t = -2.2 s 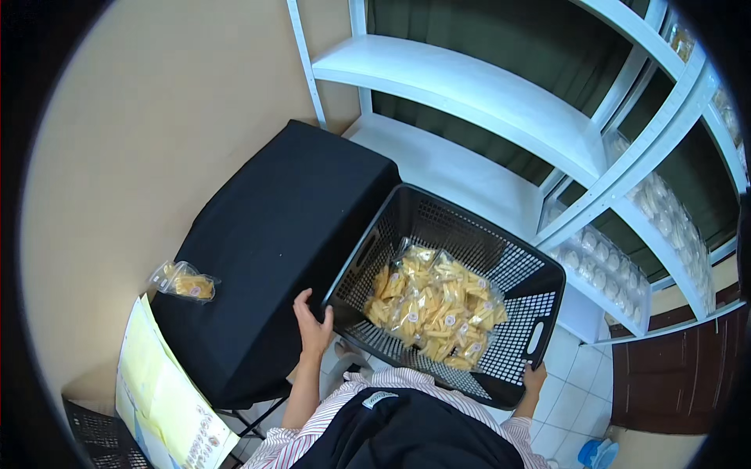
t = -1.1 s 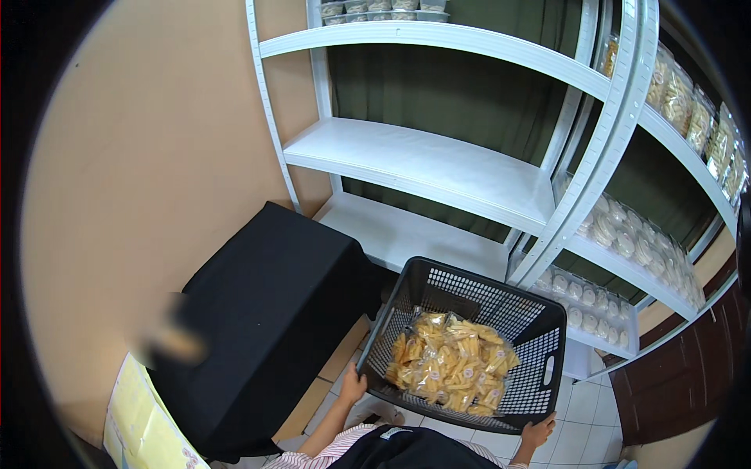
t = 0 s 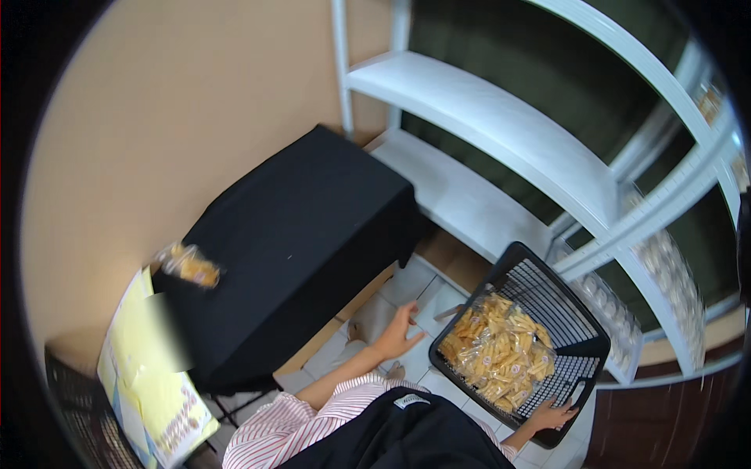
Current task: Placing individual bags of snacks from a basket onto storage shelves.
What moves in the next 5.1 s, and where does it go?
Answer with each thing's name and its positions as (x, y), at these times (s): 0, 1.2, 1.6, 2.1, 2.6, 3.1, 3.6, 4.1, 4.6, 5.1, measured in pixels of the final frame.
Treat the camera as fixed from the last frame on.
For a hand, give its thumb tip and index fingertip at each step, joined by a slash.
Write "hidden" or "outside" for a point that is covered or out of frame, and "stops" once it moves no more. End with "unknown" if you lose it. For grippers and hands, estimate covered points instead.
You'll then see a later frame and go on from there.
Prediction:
black plastic basket: (520, 344) (541, 317) stops
clear pouch of yellow chips: (190, 266) (220, 218) outside outside outside outside outside hidden hidden hidden
left hand: (424, 335)/(416, 306) (234, 233)/(226, 219) (328, 180)/(304, 170) (348, 193)/(324, 180) (345, 192)/(326, 182) (345, 193)/(329, 183) (343, 191)/(327, 181) (337, 185)/(319, 168) (439, 280)/(435, 252) (463, 306)/(458, 279)
right hand: (557, 399)/(572, 399) (240, 249)/(232, 206) (349, 12)/outside outside outside outside outside (548, 39)/(585, 49) (560, 319)/(574, 324) (507, 355)/(525, 369)

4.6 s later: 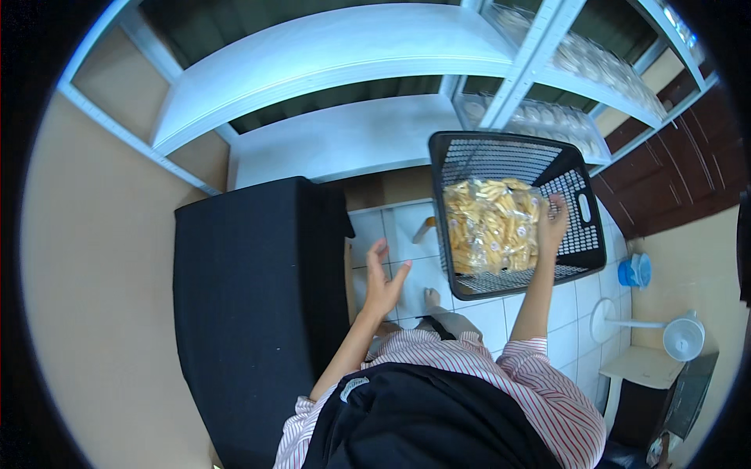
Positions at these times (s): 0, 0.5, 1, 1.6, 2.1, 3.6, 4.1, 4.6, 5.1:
bag of yellow snack sticks: hidden hidden hidden hidden (485, 245) (422, 197) (286, 231) (207, 204) (153, 117)
bag of yellow snack sticks: hidden hidden hidden hidden hidden (462, 229) (321, 224) (237, 192) (164, 109)
left hand: (409, 266)/(381, 240) (446, 261)/(420, 239) (438, 254)/(411, 248) (451, 260)/(415, 246) (444, 259)/(414, 235) (436, 224)/(421, 204) (329, 252)/(307, 227) (241, 233)/(221, 220) (224, 271)/(218, 271)
right hand: (538, 201)/(553, 194) (505, 241)/(527, 238) (499, 245)/(511, 245) (471, 249)/(479, 232) (484, 254)/(494, 240) (470, 247)/(448, 215) (325, 254)/(327, 200) (239, 204)/(240, 162) (155, 111)/(184, 98)

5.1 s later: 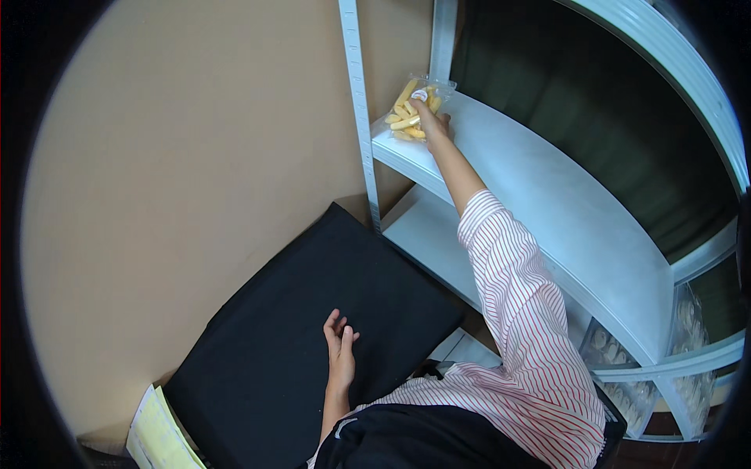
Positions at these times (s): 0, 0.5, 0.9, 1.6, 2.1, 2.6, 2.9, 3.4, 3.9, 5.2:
bag of yellow snack sticks: (405, 108) (389, 110) (387, 112) (387, 112) (393, 108) stops
bag of yellow snack sticks: (418, 110) (399, 112) stops
bag of yellow snack sticks: hidden hidden hidden hidden hidden hidden hidden (509, 444) (504, 443) (480, 433)
left hand: (346, 326)/(336, 309) (340, 330)/(328, 317) (344, 333)/(329, 319) (346, 332)/(332, 318) (348, 335)/(333, 321) (365, 358)/(355, 338) (424, 390)/(423, 394) (456, 414)/(458, 397) (474, 442)/(478, 424) (482, 415)/(485, 411)
right hand: (409, 102)/(438, 118) (387, 107)/(423, 108) (392, 101)/(426, 106) (396, 99)/(412, 108) (410, 100)/(436, 113) (529, 307)/(542, 298) (563, 415)/(564, 414) (501, 445)/(505, 454) (489, 446)/(505, 446) (518, 443)/(520, 439)

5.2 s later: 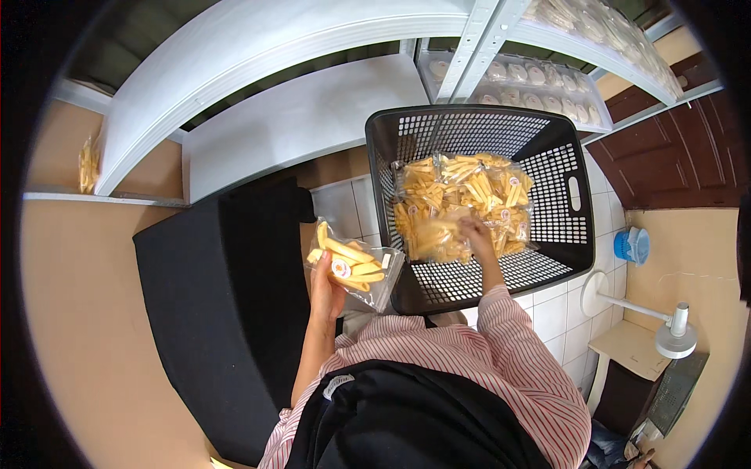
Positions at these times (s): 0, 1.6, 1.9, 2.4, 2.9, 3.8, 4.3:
bag of yellow snack sticks: (353, 266) (203, 295) (184, 270) (120, 82) (116, 95) (109, 112) (111, 106)
bag of yellow snack sticks: (439, 236) (192, 291) (155, 268) hidden (68, 136) (62, 153) (68, 145)
left hand: (322, 252)/(337, 242) (196, 313)/(202, 289) (193, 286)/(198, 269) (210, 243)/(186, 248) (225, 259)/(196, 264) unknown
right hand: (459, 227)/(460, 221) (236, 343)/(224, 287) (183, 294)/(177, 260) (114, 80)/(124, 69) (105, 94)/(122, 85) (97, 109)/(111, 102) (101, 101)/(115, 93)

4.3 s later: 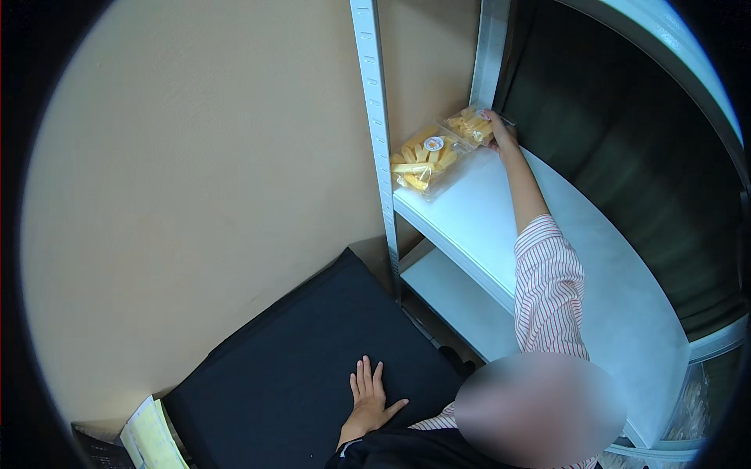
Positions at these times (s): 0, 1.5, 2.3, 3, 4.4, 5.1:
bag of yellow snack sticks: (426, 159) (426, 159) (426, 159) (426, 159) (488, 204) (461, 197)
bag of yellow snack sticks: (475, 125) (472, 125) (476, 125) (483, 152) (513, 160) (494, 164)
right hand: (482, 108)/(486, 119) (473, 108)/(501, 114) (477, 107)/(498, 109) (479, 127)/(487, 115) (505, 157)/(507, 131) (481, 161)/(507, 140)

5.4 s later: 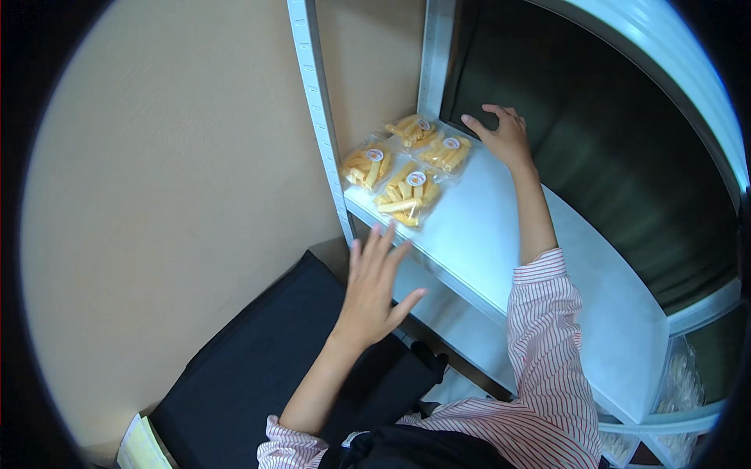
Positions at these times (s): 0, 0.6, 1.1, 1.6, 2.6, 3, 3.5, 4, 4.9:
bag of yellow snack sticks: hidden hidden hidden hidden outside (460, 455) (549, 275) (485, 167) (487, 176)
bag of yellow snack sticks: hidden hidden hidden hidden (533, 451) (418, 441) (384, 365) (374, 351) (404, 295)
left hand: (421, 291)/(406, 242) (394, 412)/(388, 381) outside/(461, 455) unknown
right hand: (461, 127)/(485, 111) (572, 409)/(587, 405) outside (492, 449)/(514, 440) outside outside/(459, 453) (550, 298)/(573, 269) (481, 163)/(518, 154) (426, 308)/(426, 258)

